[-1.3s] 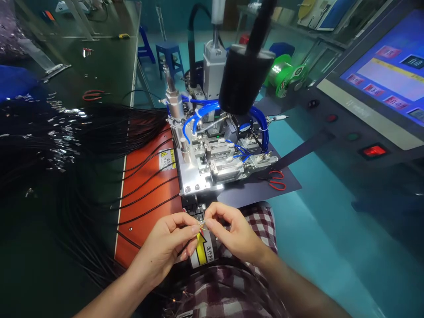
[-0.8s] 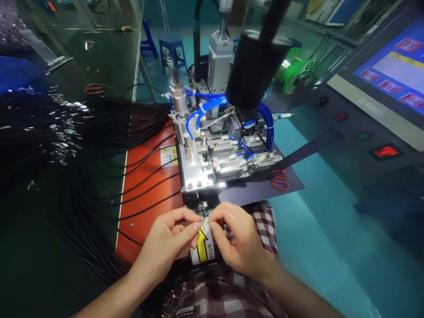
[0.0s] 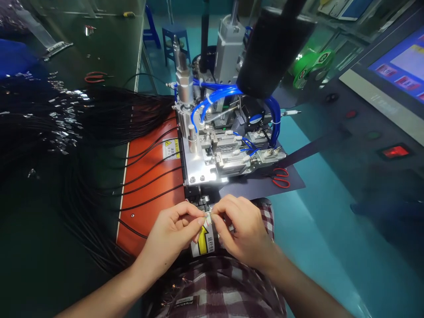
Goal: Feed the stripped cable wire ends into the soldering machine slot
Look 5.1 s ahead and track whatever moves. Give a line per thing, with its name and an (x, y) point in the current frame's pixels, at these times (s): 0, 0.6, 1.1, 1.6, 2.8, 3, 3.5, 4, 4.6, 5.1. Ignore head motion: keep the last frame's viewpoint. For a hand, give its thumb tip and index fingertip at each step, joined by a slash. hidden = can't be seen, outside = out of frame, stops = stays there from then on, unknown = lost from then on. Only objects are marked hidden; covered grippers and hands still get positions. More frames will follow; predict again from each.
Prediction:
black cable with stripped wire ends: (131, 229) (133, 229) (133, 228) (132, 228) (140, 214) stops
left hand: (210, 218)/(205, 221) (206, 215)/(203, 223) (206, 215)/(203, 223) (205, 214)/(203, 222) (195, 203)/(202, 199) (194, 204)/(200, 201) (195, 208)/(206, 199) stops
right hand: (216, 214)/(214, 220) (215, 214)/(213, 220) (211, 215)/(212, 223) (210, 214)/(208, 218) (211, 196)/(213, 200) (210, 196)/(213, 201) (211, 196)/(215, 203) (212, 196)/(214, 202) stops

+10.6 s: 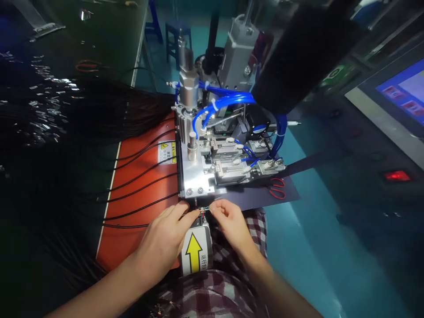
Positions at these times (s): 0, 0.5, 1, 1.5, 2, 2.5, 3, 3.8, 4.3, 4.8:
black cable with stripped wire ends: (125, 226) (125, 226) (125, 226) (126, 226) (128, 226) (125, 227) (127, 226) (125, 207) stops
left hand: (189, 219)/(200, 211) (188, 219)/(200, 212) (188, 219)/(200, 213) (188, 218)/(198, 215) (188, 217)/(199, 215) (183, 226)/(195, 213) (186, 224)/(199, 211) (168, 249)/(171, 219) (157, 225)/(169, 208) (126, 305)/(137, 311)
right hand: (209, 207)/(209, 214) (209, 213)/(208, 221) (208, 207)/(209, 216) (206, 203)/(208, 211) (207, 203)/(208, 211) (207, 202)/(207, 212) (207, 203)/(208, 212) (223, 203)/(217, 214) (230, 209)/(226, 221) (236, 213)/(231, 224)

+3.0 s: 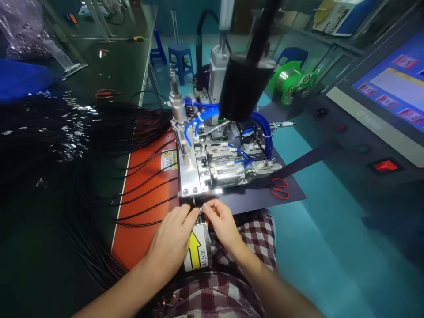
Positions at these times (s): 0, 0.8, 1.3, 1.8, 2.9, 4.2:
black cable with stripped wire ends: (136, 224) (135, 208) stops
black cable with stripped wire ends: hidden hidden hidden (145, 284) (100, 267) (125, 243)
left hand: (186, 222)/(198, 211) (171, 245)/(172, 219) (159, 222)/(170, 208) (133, 279)/(142, 289) (191, 267)/(200, 270) (205, 225)/(204, 229)
right hand: (203, 203)/(205, 212) (218, 202)/(214, 213) (225, 208)/(223, 219) (229, 211)/(228, 222) (200, 247)/(198, 249) (207, 220)/(210, 229)

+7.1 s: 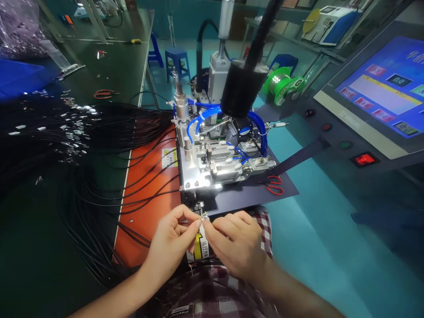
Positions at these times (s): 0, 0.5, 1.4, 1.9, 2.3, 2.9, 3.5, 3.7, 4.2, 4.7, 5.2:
black cable with stripped wire ends: (133, 233) (132, 232) (131, 231) (133, 232) (133, 233) (135, 230) (136, 229) (136, 228) (136, 229) (138, 228) (141, 227)
left hand: (206, 220)/(198, 225) (200, 212)/(197, 219) (200, 215)/(199, 221) (201, 217)/(200, 223) (206, 223)/(205, 228) (202, 217)/(200, 224) (203, 217)/(201, 222) (203, 216)/(200, 223) (201, 215)/(198, 224) (204, 220)/(205, 221) (203, 219)/(202, 223)
right hand: (212, 232)/(202, 226) (206, 228)/(206, 236) (205, 221)/(206, 222) (206, 222)/(209, 225) (206, 222)/(209, 225) (204, 220)/(206, 222) (202, 216)/(205, 222) (202, 216)/(206, 222) (204, 216)/(206, 221) (204, 217)/(207, 225) (209, 219)/(211, 227)

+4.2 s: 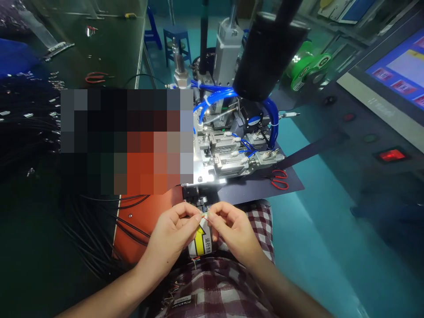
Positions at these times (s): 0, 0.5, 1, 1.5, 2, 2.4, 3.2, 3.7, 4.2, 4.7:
left hand: (204, 212)/(200, 222) (208, 218)/(209, 219) (206, 217)/(205, 221) (193, 206)/(198, 206) (194, 207)/(204, 200) (191, 208)/(203, 199) stops
right hand: (207, 213)/(209, 218) (208, 215)/(211, 223) (212, 216)/(214, 225) (211, 199)/(212, 204) (209, 198)/(210, 203) (209, 197)/(210, 203) (211, 193)/(209, 198) (205, 196)/(204, 201) (213, 196)/(212, 204) (210, 202)/(212, 207)

